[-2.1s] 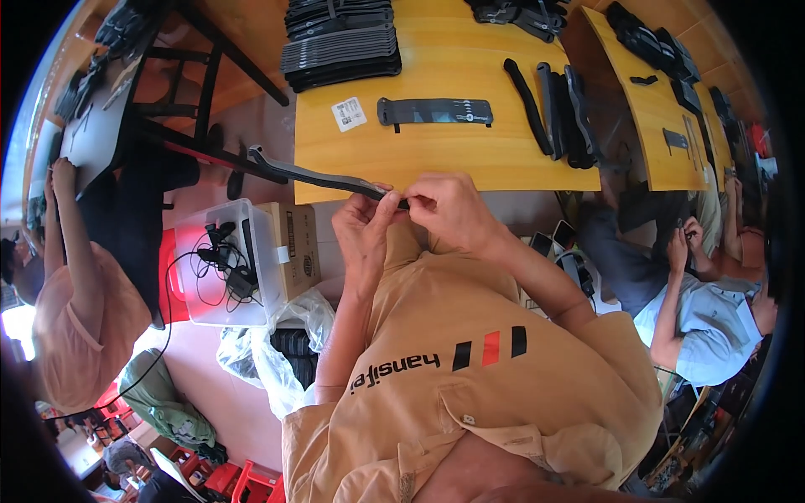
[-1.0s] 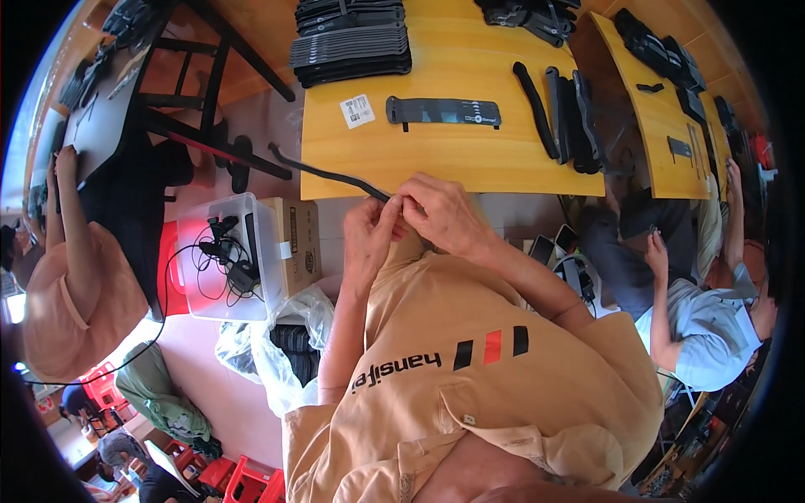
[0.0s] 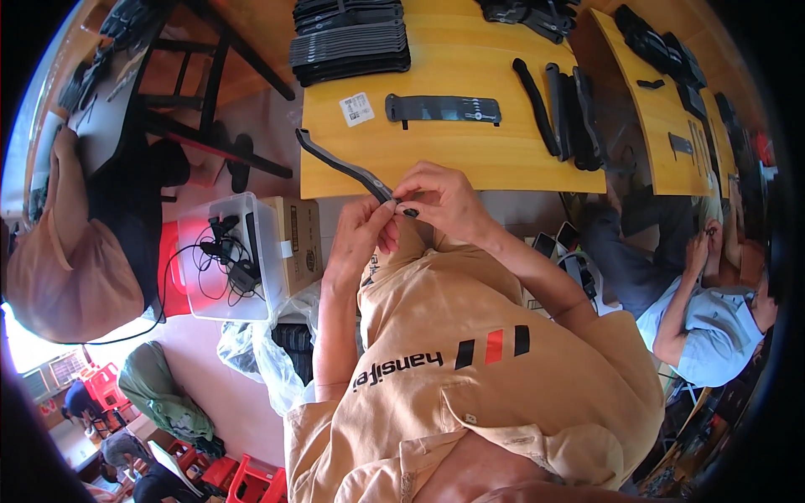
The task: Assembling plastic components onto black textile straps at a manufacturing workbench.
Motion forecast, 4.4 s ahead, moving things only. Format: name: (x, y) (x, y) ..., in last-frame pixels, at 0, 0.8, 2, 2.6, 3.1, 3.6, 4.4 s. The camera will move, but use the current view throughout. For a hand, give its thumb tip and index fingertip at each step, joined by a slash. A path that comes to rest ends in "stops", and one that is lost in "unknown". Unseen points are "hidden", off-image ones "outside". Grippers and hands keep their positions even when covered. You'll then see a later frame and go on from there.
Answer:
dark grey strap bunch with white logo: (347, 169) (350, 165) (388, 184) (323, 240) (271, 182) (336, 142) (336, 142)
dark grey strap with white logo: hidden hidden hidden (468, 171) (564, 186) (520, 170) (454, 152)
left hand: (390, 200)/(396, 218) (397, 205)/(398, 225) (384, 208)/(389, 243) (241, 272)/(240, 297) (250, 224)/(261, 245) (330, 198)/(353, 218) (401, 154)/(401, 164)
right hand: (407, 204)/(398, 192) (410, 199)/(406, 198) (397, 228)/(410, 228) (546, 129)/(548, 146) (604, 156)/(610, 178) (577, 175)/(569, 166) (511, 150)/(506, 143)

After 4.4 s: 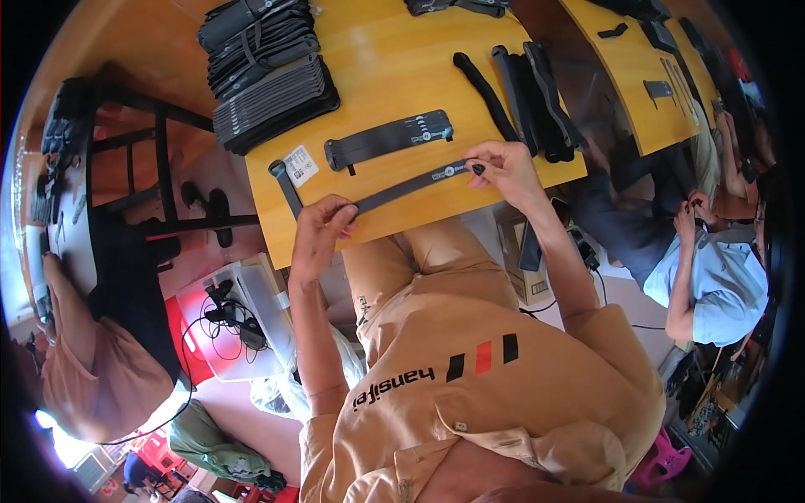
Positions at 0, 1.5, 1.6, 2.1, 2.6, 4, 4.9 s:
dark grey strap with white logo: (409, 186) (393, 153) (394, 154) (394, 154) (394, 154) (393, 154) (391, 144)
left hand: (354, 205)/(358, 214) (335, 169)/(331, 174) (336, 169)/(331, 174) (335, 167)/(332, 173) (335, 168)/(332, 174) (333, 163)/(326, 170) (394, 169)/(365, 134)
right hand: (471, 163)/(465, 157) (454, 141)/(452, 133) (454, 140)/(452, 134) (456, 140)/(451, 133) (456, 139)/(451, 132) (454, 136)/(450, 131) (419, 154)/(424, 117)

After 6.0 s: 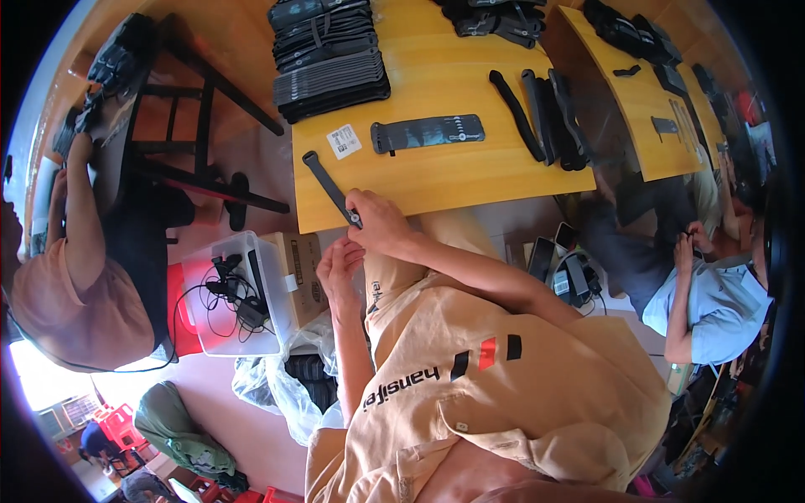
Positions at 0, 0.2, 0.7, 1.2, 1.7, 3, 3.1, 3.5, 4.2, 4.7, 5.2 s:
dark grey strap bunch with white logo: (331, 189) (336, 227) (335, 218) (334, 208) (327, 210) (333, 208) (334, 202) (334, 201) (358, 201) (377, 226) (384, 229)
left hand: (333, 243)/(343, 237) (352, 226)/(367, 223) (363, 219)/(372, 214) (385, 225)/(384, 213) (390, 223)/(387, 214) (393, 222)/(398, 235) (391, 223)/(398, 241) (388, 230)/(393, 250) (389, 251)/(387, 277) (394, 251)/(397, 279) (401, 241)/(399, 269)
right hand: (355, 221)/(355, 204) (369, 241)/(365, 226) (407, 238)/(396, 231) (413, 234)/(404, 228) (414, 231)/(406, 228) (410, 224)/(408, 222) (408, 225)/(405, 223) (401, 223)/(398, 219) (400, 263)/(407, 258) (411, 246)/(423, 257) (407, 235)/(421, 248)

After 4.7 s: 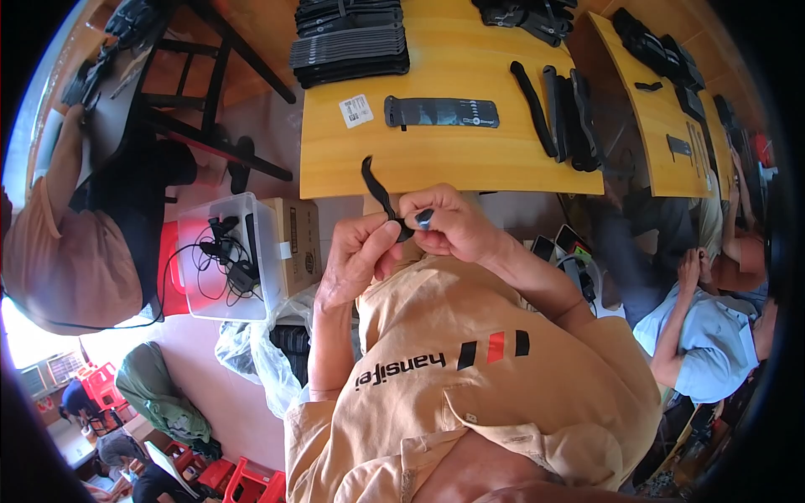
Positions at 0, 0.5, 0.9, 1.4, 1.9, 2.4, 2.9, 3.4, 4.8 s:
dark grey strap bunch with white logo: (380, 195) (387, 199) (396, 186) (362, 224) (230, 197) (336, 151) stops
dark grey strap with white logo: hidden hidden hidden (423, 199) (498, 160) (481, 229) (475, 198) (455, 182) (438, 132)
left hand: (394, 223)/(394, 253) (403, 214)/(398, 243) (383, 208)/(390, 239) (326, 224)/(314, 255) (200, 258)/(213, 281) (332, 190)/(362, 199) (463, 173)/(466, 156) (456, 196)/(460, 192) (390, 132)/(384, 133)
right hand: (413, 219)/(424, 233) (410, 208)/(423, 223) (390, 223)/(404, 221) (454, 188)/(446, 196) (538, 158)/(538, 176) (529, 192)/(524, 195) (495, 194)/(482, 183) (504, 164)/(493, 151) (495, 136)/(497, 130)

